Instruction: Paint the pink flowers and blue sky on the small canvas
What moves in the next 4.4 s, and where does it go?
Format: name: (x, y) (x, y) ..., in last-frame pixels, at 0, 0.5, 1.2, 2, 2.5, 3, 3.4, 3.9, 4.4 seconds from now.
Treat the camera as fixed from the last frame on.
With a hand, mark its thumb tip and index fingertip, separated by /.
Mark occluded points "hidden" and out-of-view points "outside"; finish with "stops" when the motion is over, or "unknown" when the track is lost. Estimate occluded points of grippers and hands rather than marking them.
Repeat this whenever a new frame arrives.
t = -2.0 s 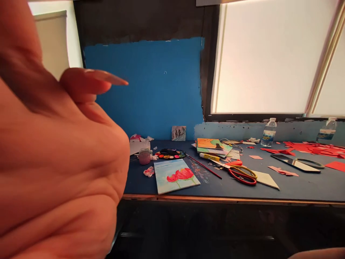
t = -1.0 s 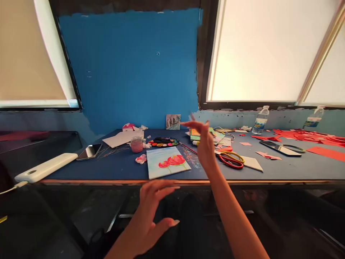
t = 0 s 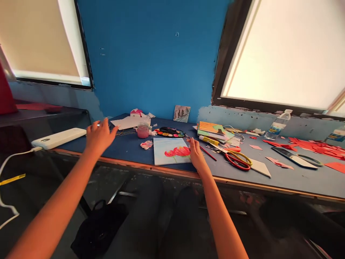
small canvas with pink flowers and blue sky: (172, 150) (173, 151) (172, 148) (179, 135) stops
thin red paintbrush: (189, 138) (191, 139) (196, 143) (197, 174) (190, 164) stops
left hand: (122, 127)/(110, 122) (118, 137)/(118, 144) (157, 148)/(157, 146) (154, 147)/(153, 148) (158, 150)/(155, 150) unknown
right hand: (193, 140)/(188, 141) (194, 140)/(188, 142) (201, 147)/(194, 145) (194, 156)/(186, 164) (187, 149)/(184, 162) (183, 149)/(183, 162) stops

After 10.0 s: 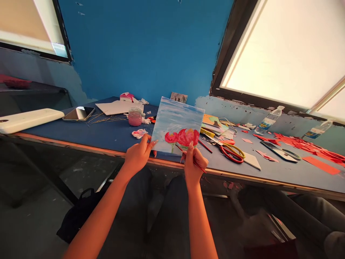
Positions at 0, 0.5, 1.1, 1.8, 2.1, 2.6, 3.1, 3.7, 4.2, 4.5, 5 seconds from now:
thin red paintbrush: (192, 159) (188, 159) (188, 159) (188, 159) (188, 159) (188, 161) (190, 161) (191, 162) (196, 160) (207, 115) (213, 123)
right hand: (189, 146)/(185, 159) (185, 147)/(185, 162) (185, 148)/(185, 162) (186, 148)/(186, 163) (186, 147)/(186, 162) (186, 147)/(185, 163) (186, 148)/(186, 164) (187, 149)/(188, 165) (194, 145)/(190, 162) (214, 112)/(208, 124) (217, 116)/(209, 122)

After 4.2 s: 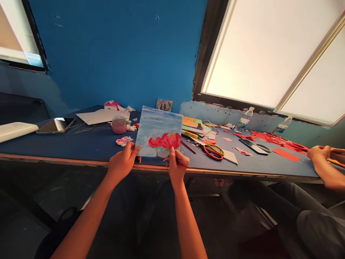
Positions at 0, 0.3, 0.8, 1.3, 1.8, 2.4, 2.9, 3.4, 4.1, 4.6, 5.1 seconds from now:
small canvas with pink flowers and blue sky: (159, 133) (158, 134) (158, 133) (159, 133) (159, 134) (159, 132) (163, 128) (163, 127) (164, 127) (172, 104) (164, 104)
thin red paintbrush: (177, 162) (185, 120) (193, 126) (185, 119) (187, 121) hidden hidden hidden hidden (185, 124) (180, 124)
left hand: (139, 148)/(136, 150) (140, 148)/(136, 150) (139, 148)/(137, 150) (140, 148)/(137, 151) (139, 148)/(136, 152) (138, 148)/(137, 150) (140, 148)/(138, 144) (139, 147)/(138, 143) (144, 148)/(139, 149) (155, 116)/(150, 117) (150, 118)/(144, 120)
right hand: (174, 148)/(173, 164) (190, 117)/(187, 127) (195, 120)/(190, 125) (187, 117)/(181, 121) (184, 111)/(177, 118) (183, 118)/(180, 128) (189, 119)/(185, 127) (189, 119)/(185, 128) (188, 117)/(183, 125) (194, 115)/(185, 112) (186, 117)/(183, 112)

